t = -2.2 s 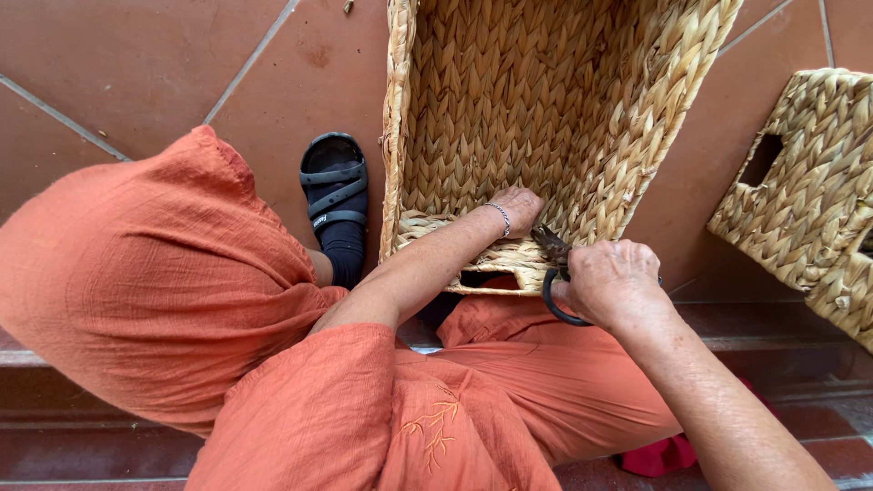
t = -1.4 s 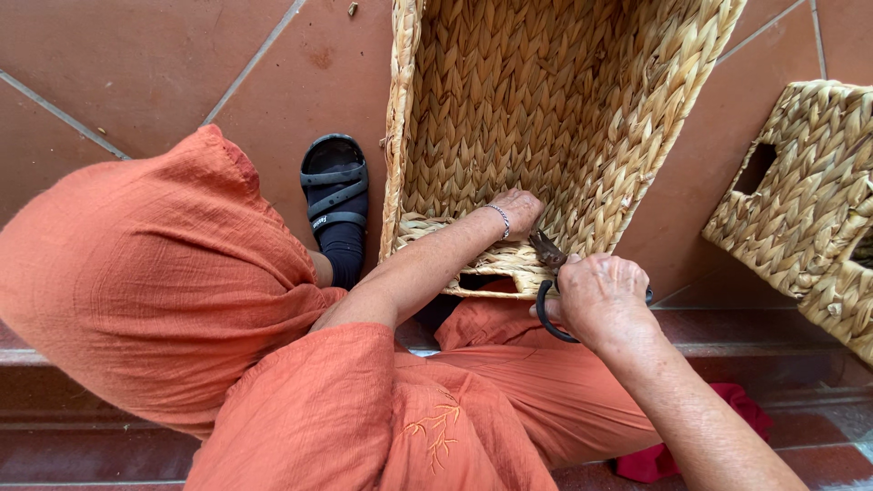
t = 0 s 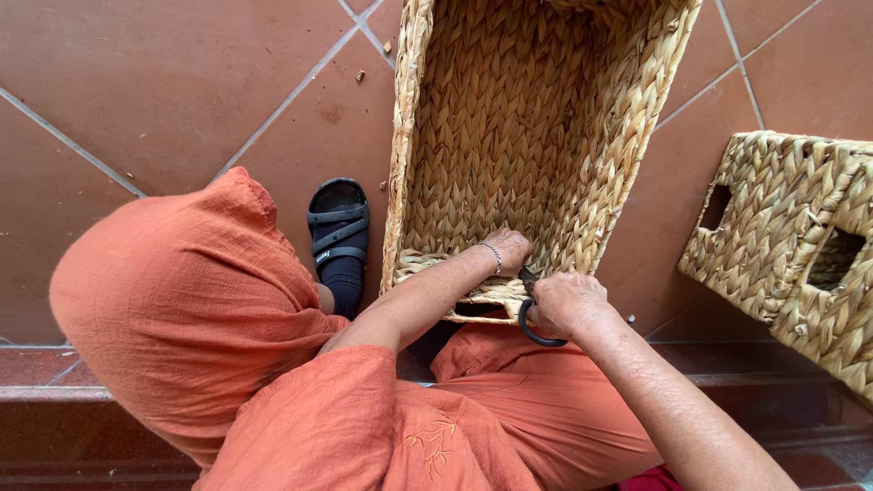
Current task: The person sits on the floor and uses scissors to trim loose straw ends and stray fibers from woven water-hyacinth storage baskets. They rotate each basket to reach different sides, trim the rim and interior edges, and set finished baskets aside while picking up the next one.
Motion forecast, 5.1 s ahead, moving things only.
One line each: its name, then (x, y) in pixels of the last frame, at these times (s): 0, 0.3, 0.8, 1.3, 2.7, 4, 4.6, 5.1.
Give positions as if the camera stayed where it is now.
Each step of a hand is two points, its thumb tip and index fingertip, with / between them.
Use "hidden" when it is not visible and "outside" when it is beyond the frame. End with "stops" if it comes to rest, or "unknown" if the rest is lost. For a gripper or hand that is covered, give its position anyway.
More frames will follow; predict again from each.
black-handled metal scissors: (535, 296) (531, 294) (528, 292) (527, 291) (582, 329) (552, 311) (533, 298) (532, 297)
woven water-hyacinth basket: (518, 143) (515, 142) (518, 145) (516, 147) (505, 165) (531, 173) (525, 156) (520, 146)
right hand: (533, 314)/(549, 305) (535, 312)/(547, 306) (524, 303)/(541, 301) (528, 301)/(543, 302) (573, 343)/(598, 347) (531, 333)/(578, 324) (532, 312)/(551, 308) (531, 310)/(548, 313)

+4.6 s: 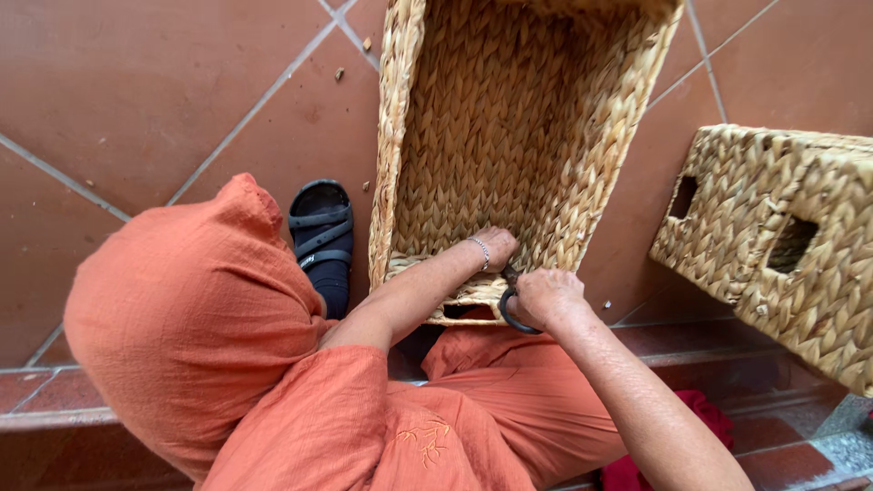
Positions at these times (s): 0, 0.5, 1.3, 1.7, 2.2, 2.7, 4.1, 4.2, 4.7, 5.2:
black-handled metal scissors: (514, 288) (513, 287) (606, 233) (644, 234) (652, 223) (628, 202) (481, 215) (490, 235) (491, 259) (478, 267)
woven water-hyacinth basket: (502, 147) (497, 138) (479, 86) (493, 63) (590, 71) outside outside outside outside outside
left hand: (502, 260)/(510, 258) (503, 249)/(505, 248) (451, 250)/(434, 214) (469, 168)/(441, 167) (531, 2)/(504, 38) outside (323, 14)/outside (332, 56)/(347, 41) (385, 149)/(398, 129) (383, 152)/(397, 128)
right hand: (515, 302)/(531, 297) (513, 300)/(529, 301) (587, 237)/(583, 240) (631, 222)/(624, 228) (642, 217)/(629, 219) (609, 200)/(596, 205) (459, 258)/(513, 195) (471, 277)/(521, 222) (475, 295)/(519, 248) (462, 311)/(498, 256)

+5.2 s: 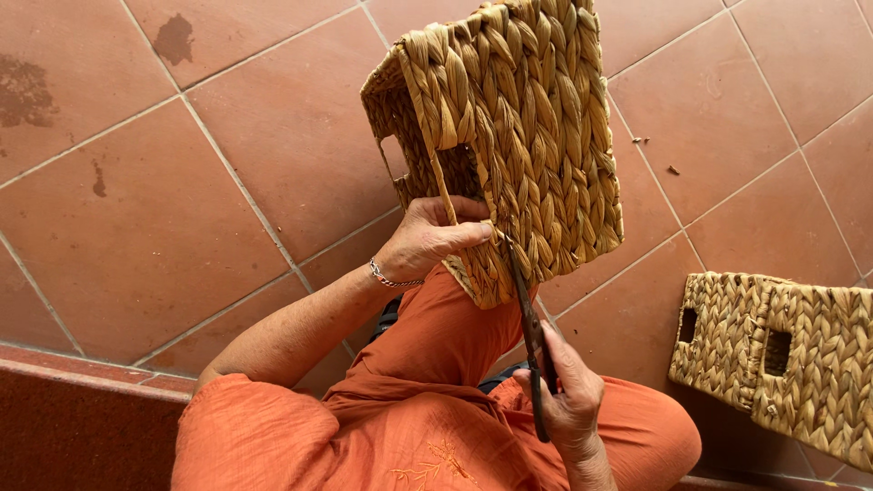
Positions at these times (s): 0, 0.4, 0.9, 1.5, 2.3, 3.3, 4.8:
black-handled metal scissors: (531, 331) (528, 312) (527, 312) (525, 311) (548, 340) (568, 359) (618, 334)
woven water-hyacinth basket: (499, 147) (498, 149) (497, 149) (502, 150) (494, 145) (439, 55) hidden
left hand: (484, 226)/(490, 220) (483, 233)/(489, 222) (483, 234)/(489, 222) (487, 232)/(493, 222) (479, 224)/(480, 207) (395, 97)/(411, 104) unknown
right hand: (515, 369)/(547, 324) (505, 341)/(555, 301) (501, 342)/(557, 296) (502, 337)/(546, 296) (523, 367)/(563, 334) (550, 373)/(577, 352) (617, 329)/(597, 333)

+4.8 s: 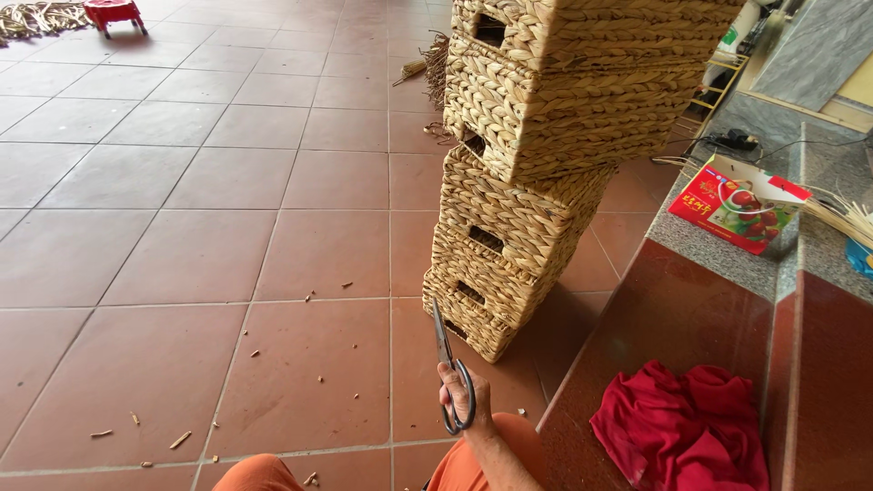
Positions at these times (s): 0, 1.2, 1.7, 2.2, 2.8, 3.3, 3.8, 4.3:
black-handled metal scissors: (449, 368) (434, 375) (442, 371) (459, 369) (488, 348) (471, 384) (454, 424) (449, 413)
woven water-hyacinth basket: (587, 30) (567, 30) (440, 27) (218, 22) (313, 324) (341, 345) (345, 346) (378, 352)
right hand: (442, 369)/(444, 384) (416, 371)/(421, 388) (430, 364)/(437, 382) (445, 366)/(452, 382) (478, 358)/(486, 370) (462, 404)/(467, 379) (446, 437)/(450, 420) (435, 425)/(441, 413)

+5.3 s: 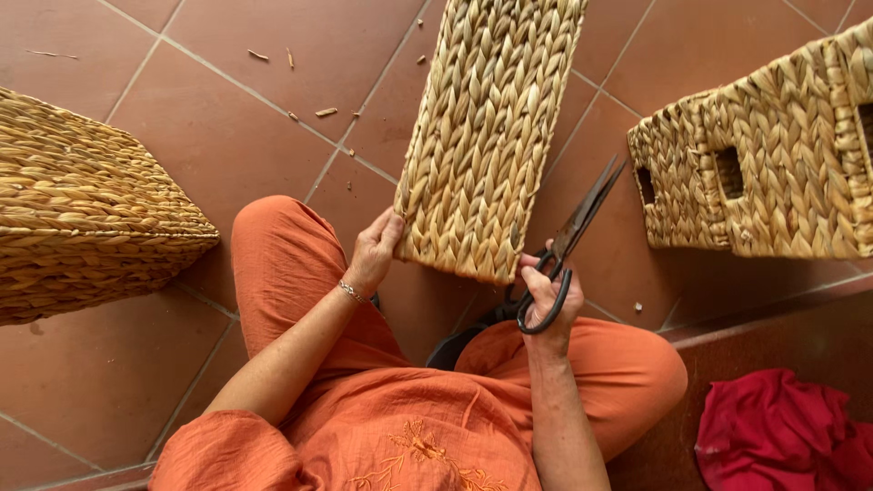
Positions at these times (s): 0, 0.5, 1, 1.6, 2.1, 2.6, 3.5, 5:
black-handled metal scissors: (559, 252) (568, 259) (608, 266) (615, 252) (629, 250) (652, 298) (637, 299) (622, 313)
woven water-hyacinth basket: (491, 130) (514, 142) (499, 155) (487, 169) (498, 166) (513, 169) (517, 171) (500, 134)
left hand: (397, 218)/(404, 204) (432, 204)/(424, 184) (465, 269)/(444, 236) (457, 185)/(407, 153) (454, 167)/(415, 145) (467, 84)/(408, 29) (444, 54)/(423, 19) (466, 276)/(454, 236)
right hand: (531, 270)/(548, 244) (534, 277)/(551, 256) (576, 278)/(601, 260) (587, 271)/(618, 248) (598, 269)/(624, 248) (619, 303)/(650, 289) (619, 299)/(631, 292) (594, 330)/(623, 308)

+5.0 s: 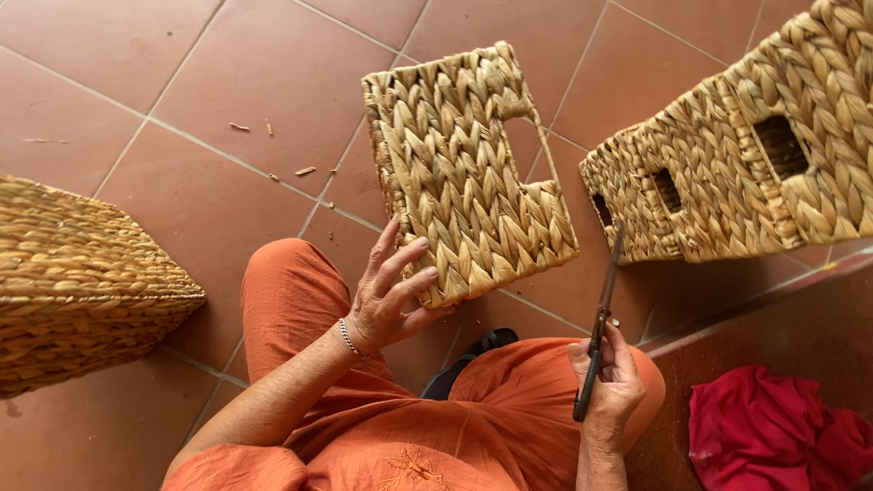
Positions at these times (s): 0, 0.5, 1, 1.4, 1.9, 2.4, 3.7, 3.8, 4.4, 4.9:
black-handled metal scissors: (600, 327) (612, 274) (621, 307) (621, 330) (593, 307) (537, 329) (480, 331) (477, 330) (466, 323) (475, 323)
woven water-hyacinth basket: (467, 175) (489, 202) (493, 240) (504, 262) (449, 149) (443, 177) stops
left hand: (450, 308)/(434, 269) (452, 333)/(462, 303) (412, 238)/(373, 171) (433, 223)/(425, 168) (446, 266)/(444, 217) (407, 283)/(413, 246) (402, 269)/(413, 259) (404, 270)/(415, 260) (416, 272)/(425, 264) (374, 242)/(379, 239)
right hand: (577, 346)/(601, 322) (599, 289)/(615, 266) (597, 321)/(624, 297) (595, 345)/(616, 323) (585, 312)/(584, 304) (530, 344)/(544, 311) (475, 369)/(500, 323) (472, 365)/(495, 320) (459, 345)/(480, 303) (472, 352)/(493, 313)

